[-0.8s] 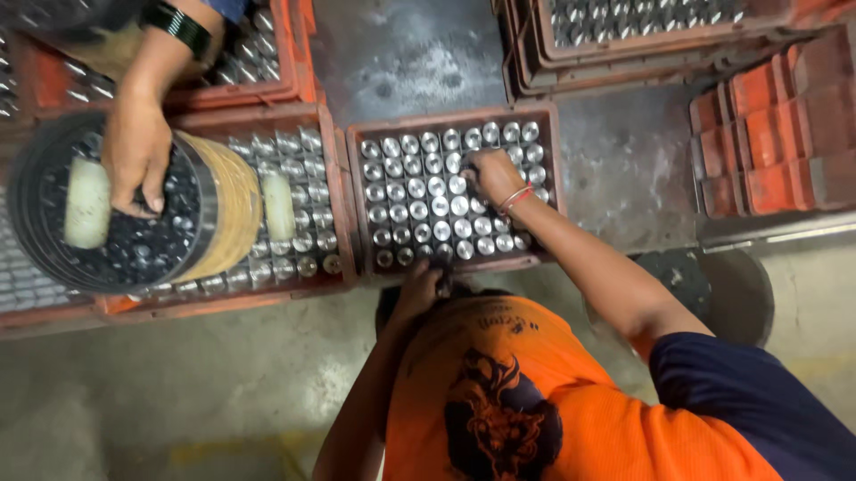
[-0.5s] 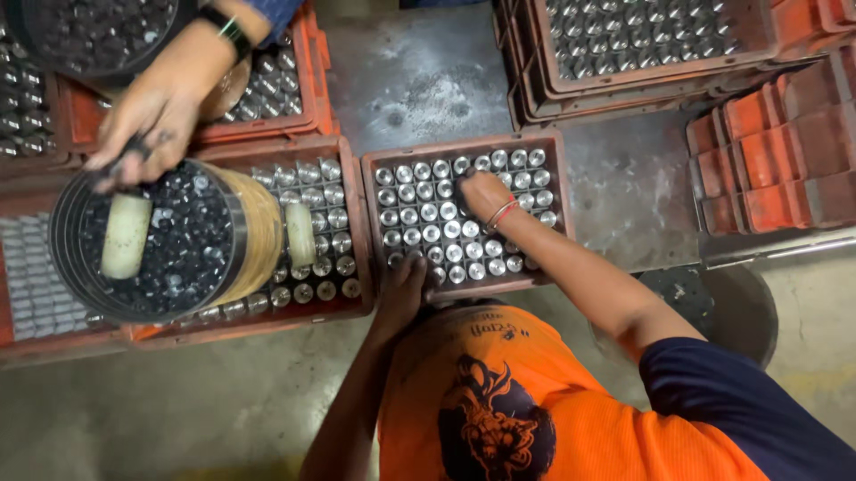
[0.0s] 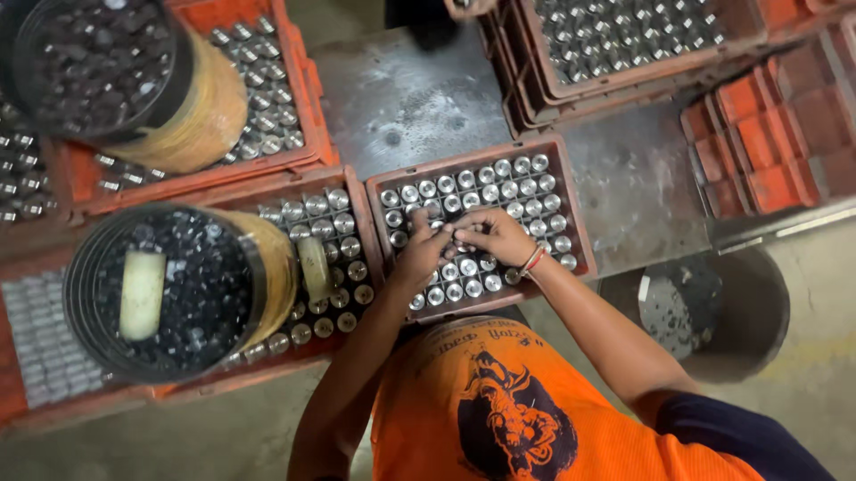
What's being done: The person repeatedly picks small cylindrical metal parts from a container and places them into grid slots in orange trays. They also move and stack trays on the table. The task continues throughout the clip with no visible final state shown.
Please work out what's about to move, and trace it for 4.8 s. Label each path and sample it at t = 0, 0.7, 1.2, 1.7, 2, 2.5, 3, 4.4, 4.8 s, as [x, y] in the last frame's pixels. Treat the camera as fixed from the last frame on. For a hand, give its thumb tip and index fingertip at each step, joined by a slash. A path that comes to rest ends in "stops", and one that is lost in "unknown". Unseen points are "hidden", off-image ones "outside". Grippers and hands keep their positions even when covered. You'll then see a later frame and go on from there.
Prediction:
handful of small black caps: [445, 240] [445, 228] [476, 241] [445, 227] [450, 234] [460, 246] [471, 259] hidden hidden
left hand: [450, 225]/[442, 213] [443, 210]/[450, 207] [473, 231]/[463, 200] [450, 224]/[458, 217] [458, 227]/[459, 213] [460, 234]/[444, 200] [474, 257]/[470, 223] [489, 278]/[487, 282] [489, 278]/[491, 283]
right hand: [456, 234]/[450, 230] [482, 218]/[476, 216] [473, 243]/[468, 221] [491, 239]/[485, 232] [494, 250]/[490, 243] [476, 246]/[484, 226] [476, 262]/[476, 249] [508, 266]/[509, 255] [514, 266]/[516, 257]

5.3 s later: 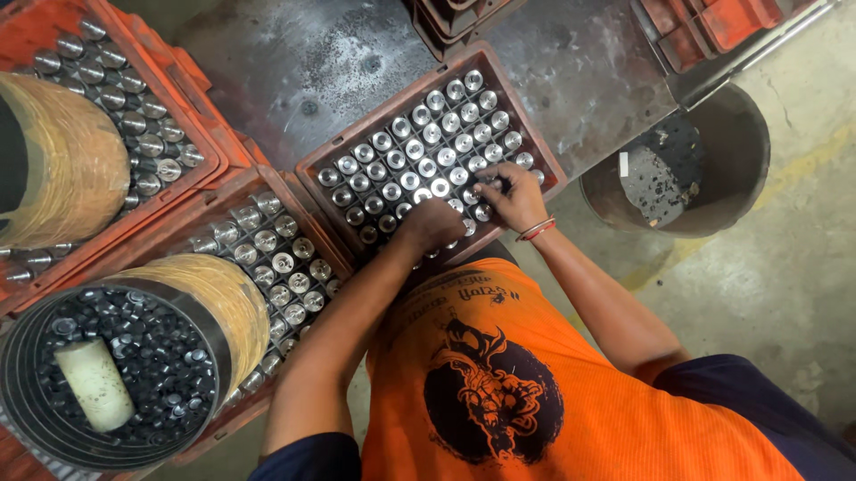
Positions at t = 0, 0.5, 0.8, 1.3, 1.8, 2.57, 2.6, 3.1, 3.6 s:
handful of small black caps: hidden [410, 196] [407, 189] [433, 191] [422, 194] [437, 201] [439, 201] [416, 193] [412, 193]
left hand: [448, 226]/[444, 232] [423, 196]/[421, 200] [427, 188]/[421, 187] [445, 190]/[441, 188] [448, 196]/[440, 192] [438, 194]/[438, 195] [440, 195]/[439, 198] [436, 189]/[435, 191] [415, 187]/[426, 182]
right hand: [477, 190]/[479, 176] [462, 206]/[460, 198] [465, 208]/[452, 199] [449, 204]/[450, 182] [467, 222]/[468, 216] [447, 215]/[447, 188] [446, 216]/[446, 190] [490, 208]/[487, 201] [496, 200]/[493, 191]

